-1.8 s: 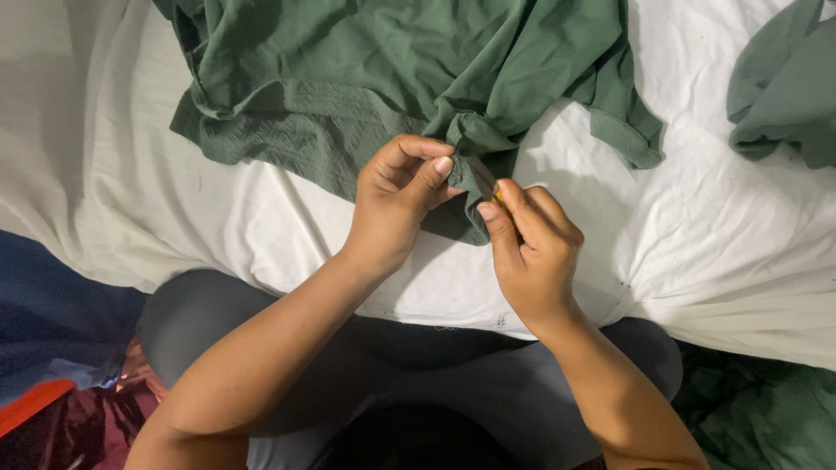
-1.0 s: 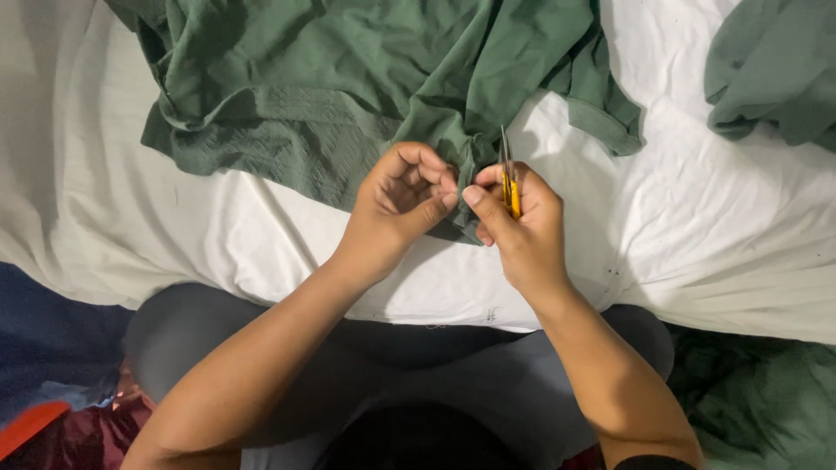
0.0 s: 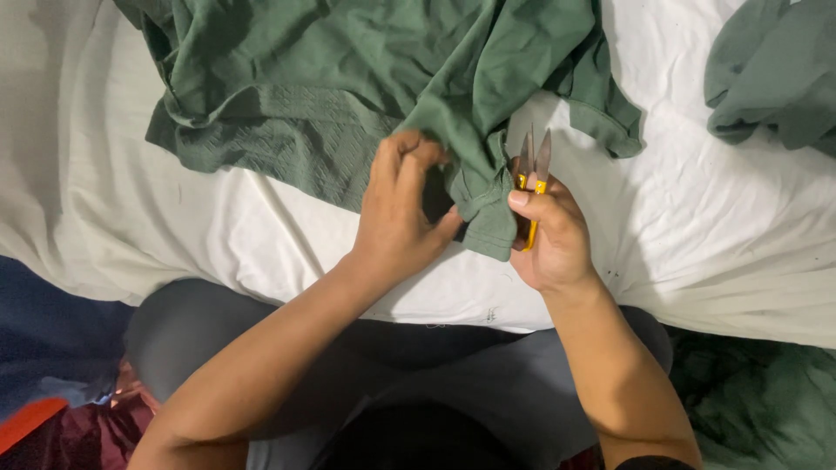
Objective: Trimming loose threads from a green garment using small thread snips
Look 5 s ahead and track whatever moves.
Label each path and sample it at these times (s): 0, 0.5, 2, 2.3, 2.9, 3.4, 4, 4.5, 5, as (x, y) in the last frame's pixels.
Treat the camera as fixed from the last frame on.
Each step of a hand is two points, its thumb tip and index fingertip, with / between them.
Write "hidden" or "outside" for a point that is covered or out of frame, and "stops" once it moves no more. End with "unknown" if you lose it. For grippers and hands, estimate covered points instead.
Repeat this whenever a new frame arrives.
yellow-handled thread snips: (533, 187) (534, 181) (516, 222) (513, 227) (521, 184) (509, 189) stops
left hand: (460, 201)/(443, 160) (437, 176)/(446, 153) (458, 204)/(455, 159) (461, 207)/(463, 169) (459, 196)/(448, 157) (451, 183)/(441, 149) (452, 190)/(445, 154) stops
right hand: (511, 199)/(508, 193) (509, 191)/(513, 182) (478, 194)/(488, 186) (487, 191)/(489, 192) (500, 185)/(500, 171) (494, 195)/(495, 162) (490, 198)/(486, 170) stops

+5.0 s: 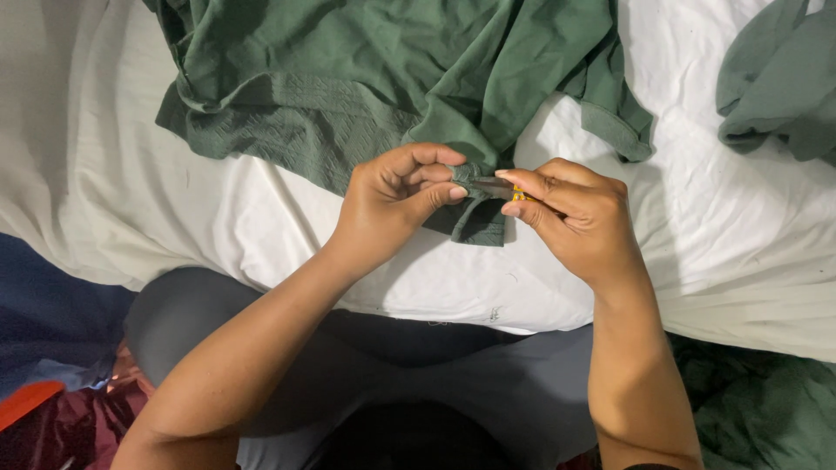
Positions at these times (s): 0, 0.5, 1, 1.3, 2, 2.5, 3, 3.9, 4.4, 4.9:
green short-sleeved shirt: (402, 76) (403, 76) (403, 77) (403, 78) (400, 76) (407, 76) (428, 75) stops
yellow-handled thread snips: (516, 191) (517, 191) (512, 193) (512, 192) (508, 193) (511, 203) (540, 193) (560, 201) (567, 199) (582, 178)
left hand: (464, 192)/(458, 156) (460, 190)/(455, 153) (461, 191)/(457, 153) (462, 190)/(457, 156) (460, 185)/(458, 148) (453, 178)/(457, 173) (454, 185)/(444, 228) (461, 196)/(479, 159) (479, 205)/(484, 170) (443, 152)/(447, 145)
right hand: (501, 197)/(498, 173) (504, 196)/(503, 174) (499, 200)/(497, 174) (500, 197)/(497, 174) (498, 196)/(498, 168) (470, 208)/(484, 183) (504, 186)/(505, 181) (527, 180)/(527, 181) (522, 179)/(513, 170) (528, 181)/(530, 152)

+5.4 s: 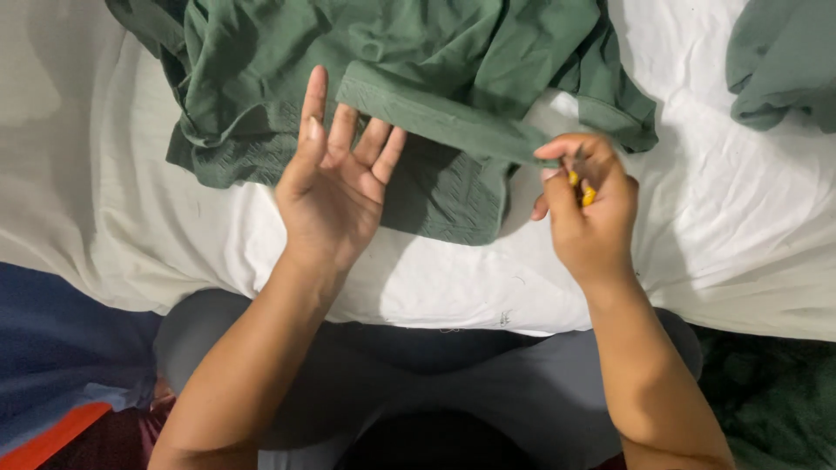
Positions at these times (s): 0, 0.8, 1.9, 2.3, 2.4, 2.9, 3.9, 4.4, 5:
green short-sleeved shirt: (409, 81) (401, 92) (395, 91) (390, 90) (389, 90) (390, 93) (391, 89) (395, 79) (407, 86)
yellow-handled thread snips: (580, 183) (554, 182) (500, 200) (479, 194) (479, 196) (481, 192) (557, 189) (596, 153) (673, 117)
left hand: (321, 125)/(319, 73) (433, 174)/(386, 112) (427, 174)/(397, 120) (434, 179)/(399, 125) (435, 181)/(401, 126) (436, 182)/(402, 126) (362, 145)/(312, 86) (354, 157)/(344, 98) (342, 123)/(351, 183)
right hand: (555, 170)/(545, 159) (516, 173)/(525, 165) (482, 204)/(485, 176) (471, 211)/(478, 174) (470, 211)/(478, 175) (480, 202)/(484, 179) (526, 192)/(541, 187) (573, 155)/(597, 134) (640, 123)/(638, 130)

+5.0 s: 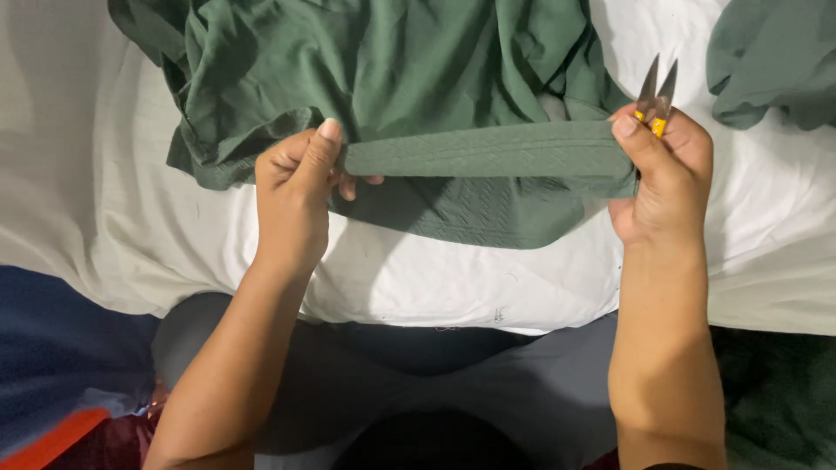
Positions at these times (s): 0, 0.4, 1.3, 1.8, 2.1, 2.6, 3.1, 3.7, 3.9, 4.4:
yellow-handled thread snips: (652, 115) (653, 116) (627, 128) (564, 168) (477, 193) (589, 165) (536, 189) (519, 188) (442, 348) (492, 208)
left hand: (336, 124)/(346, 181) (325, 120)/(339, 180) (344, 143)/(333, 119) (360, 151)/(338, 152) (387, 159)/(364, 159) (374, 153)/(383, 170) (409, 171)/(407, 159) (415, 172)/(412, 172) (383, 164)/(390, 169) (430, 190)/(427, 173)
right hand: (621, 121)/(620, 128) (625, 123)/(623, 124) (601, 127)/(608, 122) (540, 152)/(533, 153) (466, 193)/(447, 161) (530, 157)/(537, 145) (495, 169)/(499, 160) (480, 198)/(472, 204) (438, 358)/(447, 356) (465, 192)/(465, 177)

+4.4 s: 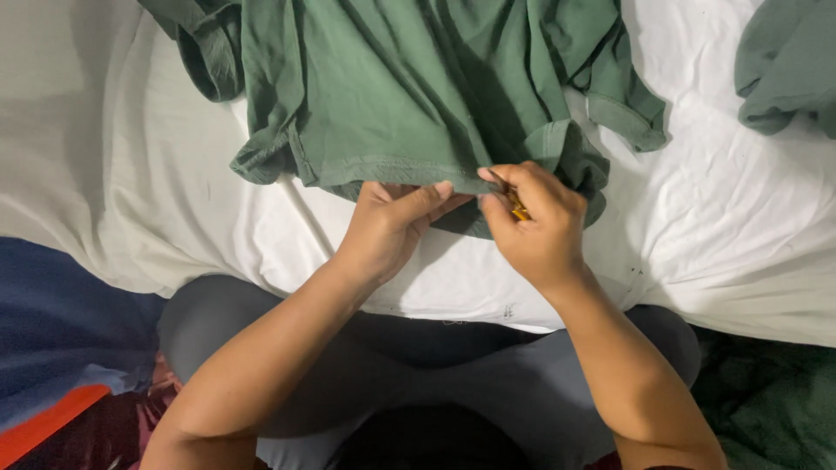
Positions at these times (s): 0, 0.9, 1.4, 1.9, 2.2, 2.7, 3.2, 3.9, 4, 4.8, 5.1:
green short-sleeved shirt: (428, 84) (438, 79) (436, 76) (439, 71) (448, 72) (452, 81) (459, 98) (464, 89) (463, 87) (450, 84) (455, 85)
yellow-handled thread snips: (513, 204) (642, 154) (641, 143) (671, 134) (654, 120) (621, 136) (535, 186) (585, 186) (586, 182) (517, 220) (522, 216)
left hand: (451, 182)/(449, 164) (385, 157)/(363, 176) (385, 143)/(370, 115) (386, 151)/(384, 114) (373, 128)/(359, 144) (394, 139)/(400, 151) (436, 189)/(444, 157) (438, 173)/(416, 168) (443, 177)/(422, 207) (420, 188)/(413, 162) (448, 193)/(437, 164)
right hand: (486, 186)/(487, 171) (624, 134)/(614, 118) (613, 130)/(608, 117) (616, 129)/(624, 120) (619, 123)/(618, 130) (597, 126)/(604, 127) (496, 169)/(498, 165) (572, 150)/(574, 181) (571, 150)/(575, 181) (481, 200)/(483, 193) (476, 193)/(489, 180)

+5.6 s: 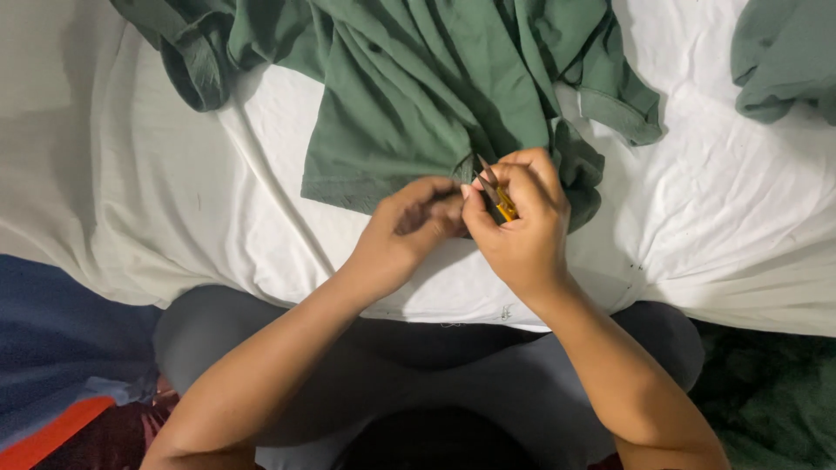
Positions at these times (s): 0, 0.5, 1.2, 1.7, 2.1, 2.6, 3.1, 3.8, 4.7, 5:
green short-sleeved shirt: (451, 89) (444, 90) (440, 93) (439, 95) (436, 98) (438, 96) stops
yellow-handled thread snips: (500, 198) (459, 247) (498, 208) (497, 207) (495, 212) (480, 211) (475, 228) (475, 224) (506, 188) (494, 193)
left hand: (457, 212)/(465, 199) (434, 183)/(443, 158) (431, 188)/(433, 156) (452, 198)/(449, 170) (455, 202)/(455, 192) (429, 177)/(432, 180) (425, 171)/(427, 174) (425, 173)/(428, 177) (447, 220)/(452, 207) (452, 202)/(437, 164)
right hand: (468, 182)/(482, 183) (461, 204)/(459, 216) (457, 189)/(467, 185) (473, 182)/(474, 193) (463, 192)/(467, 201) (481, 198)/(457, 197) (472, 207)/(448, 216) (472, 203)/(453, 220) (483, 185)/(481, 182) (466, 193)/(473, 188)

